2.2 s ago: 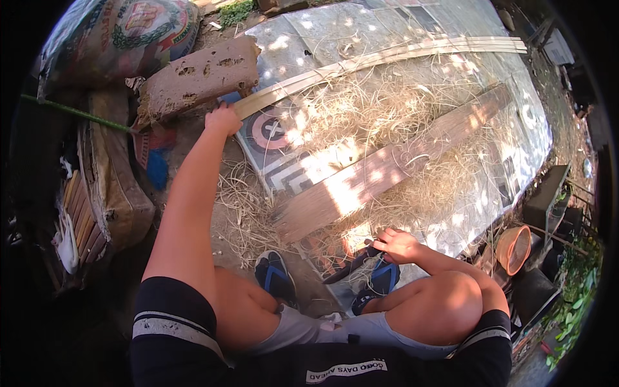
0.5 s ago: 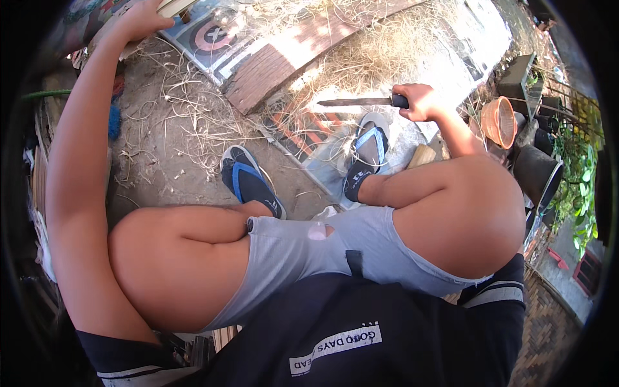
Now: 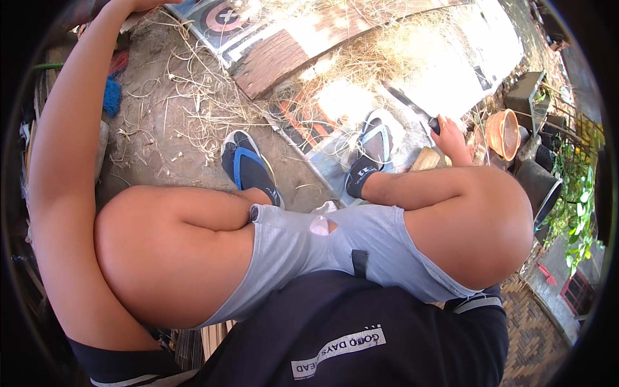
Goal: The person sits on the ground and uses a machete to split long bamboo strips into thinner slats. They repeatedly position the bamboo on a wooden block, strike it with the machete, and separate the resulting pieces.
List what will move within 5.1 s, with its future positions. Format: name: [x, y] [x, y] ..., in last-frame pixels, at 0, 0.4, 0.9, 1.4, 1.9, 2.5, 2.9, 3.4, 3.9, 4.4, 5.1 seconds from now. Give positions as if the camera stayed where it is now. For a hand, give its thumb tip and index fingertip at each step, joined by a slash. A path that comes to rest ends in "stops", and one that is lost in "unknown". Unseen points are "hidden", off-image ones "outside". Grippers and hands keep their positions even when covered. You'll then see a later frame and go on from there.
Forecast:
machete: [414, 109] [416, 131] [450, 138] [535, 135] [445, 63] [336, 114] [437, 32] [443, 47] [470, 13] stops
bundle of bamboo strips: hidden hidden hidden hidden [147, 21] outside outside outside outside outside outside
left hand: [179, 6]/outside [183, 5]/outside outside outside [189, 2]/outside [183, 11]/outside [191, 32]/[176, 21] [193, 84]/[176, 69] [202, 85]/[184, 74] [201, 86]/[186, 75] [199, 78]/[189, 67]
right hand: [431, 130]/[438, 121] [426, 154]/[436, 144] [470, 163]/[476, 151] [523, 140]/[535, 136] [411, 74]/[417, 73] [296, 153]/[304, 146] [364, 79]/[375, 78] [391, 65]/[395, 71] [333, 7]/[344, 9] [319, 5]/[325, 8] outside/[355, 3]

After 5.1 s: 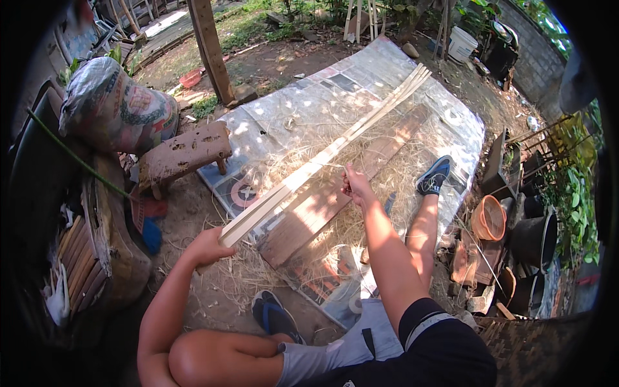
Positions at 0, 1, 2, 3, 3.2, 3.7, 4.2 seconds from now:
machete: [388, 206] [388, 206] [388, 206] [388, 206] [388, 206] [388, 206] [343, 237]
bundle of bamboo strips: [331, 153] [332, 153] [323, 153] [317, 147] [303, 154] [300, 148] [306, 153]
thin bamboo tie: [337, 167] [338, 165] [308, 168] [383, 160] [460, 254] [464, 302] hidden
left hand: [234, 252]/[225, 240] [236, 251]/[226, 238] [231, 250]/[219, 239] [217, 240]/[207, 227] [212, 233]/[204, 221] [210, 224]/[201, 207] [213, 232]/[209, 227]
right hand: [344, 168]/[339, 172] [342, 166]/[340, 170] [310, 169]/[318, 171] [389, 176]/[388, 175] [457, 256]/[460, 257] [457, 306]/[462, 304] [369, 245]/[380, 237]

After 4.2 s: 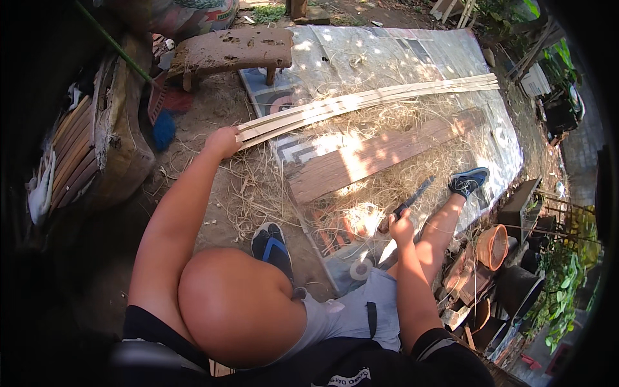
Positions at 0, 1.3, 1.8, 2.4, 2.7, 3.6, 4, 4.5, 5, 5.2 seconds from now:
machete: [407, 203] [456, 208] [347, 203] [345, 173] [350, 172] [365, 165] [302, 207] [350, 167] [318, 187] [323, 186]
single bamboo strip: hidden [443, 130] [403, 152] [400, 150] [396, 151] [398, 149] [398, 149] [396, 150] [392, 148] [398, 151]
left hand: [239, 142]/[236, 135] [307, 158]/[295, 169] [321, 156]/[313, 148] [391, 161]/[381, 152] [396, 159]/[382, 155] [396, 155]/[385, 158] [394, 153]/[384, 159] [394, 153]/[383, 156] stops
right hand: [390, 216]/[402, 212] [402, 217]/[407, 208] [329, 216]/[330, 208] [323, 231]/[327, 218] [314, 236]/[315, 227] [334, 225]/[331, 219] [313, 247]/[314, 234] [319, 234]/[317, 222] stops

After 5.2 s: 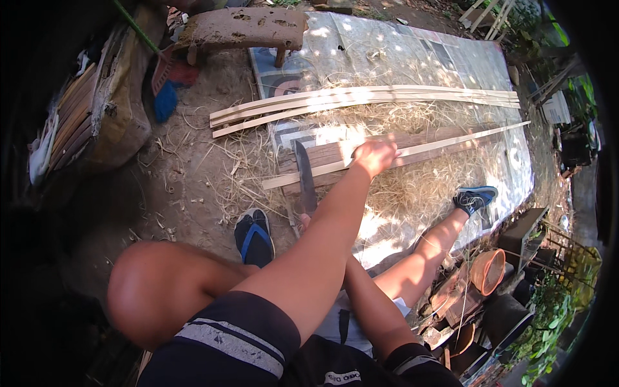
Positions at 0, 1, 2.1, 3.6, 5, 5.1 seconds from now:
machete: [306, 180] [324, 176] [316, 169] [315, 181] [308, 180] [401, 168]
left hand: [397, 149]/[384, 150] [397, 160]/[385, 135] [397, 150]/[384, 152] [394, 157]/[383, 148] [253, 196]/[248, 200] [243, 197]/[238, 202]
right hand: [301, 230]/[302, 220] [293, 230]/[298, 217] [314, 208]/[316, 203] [281, 216]/[285, 214] [337, 206]/[350, 205] [389, 191]/[396, 197]

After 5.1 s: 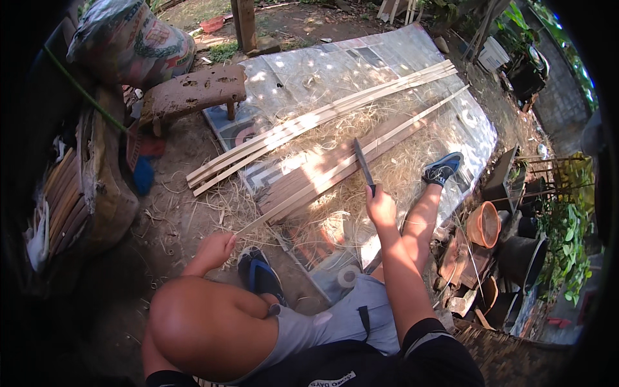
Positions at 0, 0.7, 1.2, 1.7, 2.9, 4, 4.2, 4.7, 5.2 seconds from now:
machete: [366, 169] [277, 234] [279, 222] [282, 230] [332, 185] [309, 185] [300, 195] [262, 235] [385, 163]
single bamboo strip: [348, 161] [350, 162] [349, 160] [345, 163] [345, 160] [335, 154] [325, 164] [306, 177] [287, 199]
left hand: [239, 236]/[236, 242] [244, 237]/[235, 237] [243, 238]/[237, 246] [210, 252]/[210, 264] [235, 238]/[231, 253] [241, 235]/[234, 241] [230, 246]/[225, 253] [242, 237]/[233, 241] [202, 258]/[196, 261]
right hand: [362, 192]/[371, 195] [310, 239]/[319, 231] [302, 236]/[312, 225] [316, 230]/[325, 223] [328, 216]/[336, 212] [317, 210]/[328, 209] [328, 203]/[340, 198] [296, 236]/[306, 225] [373, 184]/[382, 188]

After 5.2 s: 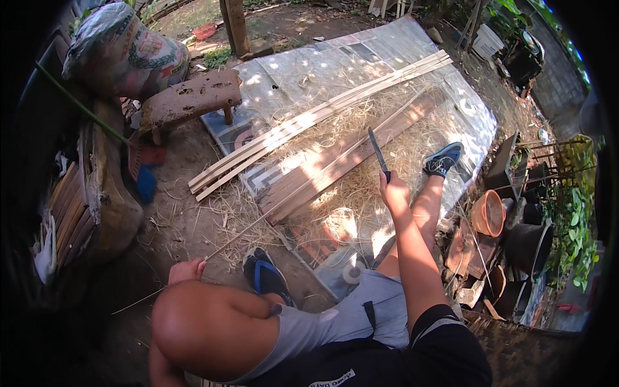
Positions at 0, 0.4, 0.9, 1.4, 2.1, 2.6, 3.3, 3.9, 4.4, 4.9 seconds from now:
machete: [380, 157] [346, 169] [351, 169] [308, 193] [367, 157] [290, 214] [370, 171] [333, 181] [296, 196] [334, 176]
single bamboo strip: [285, 200] [287, 199] [290, 197] [290, 198] [286, 198] [281, 202] [283, 206] [278, 210] [278, 207] [271, 209]
left hand: [206, 263]/[201, 267] [207, 265]/[205, 274] [202, 266]/[202, 277] [227, 248]/[227, 257] [231, 249]/[223, 255] [222, 248]/[217, 261] [229, 246]/[224, 249] [229, 246]/[222, 250] [238, 239]/[234, 247] [223, 251]/[218, 259]
right hand: [369, 179]/[379, 182] [349, 189]/[358, 190] [350, 192]/[359, 193] [326, 215]/[335, 207] [367, 180]/[376, 184] [318, 224]/[329, 217] [362, 191]/[370, 195] [347, 203]/[356, 200] [304, 221]/[316, 215] [346, 199]/[355, 197]

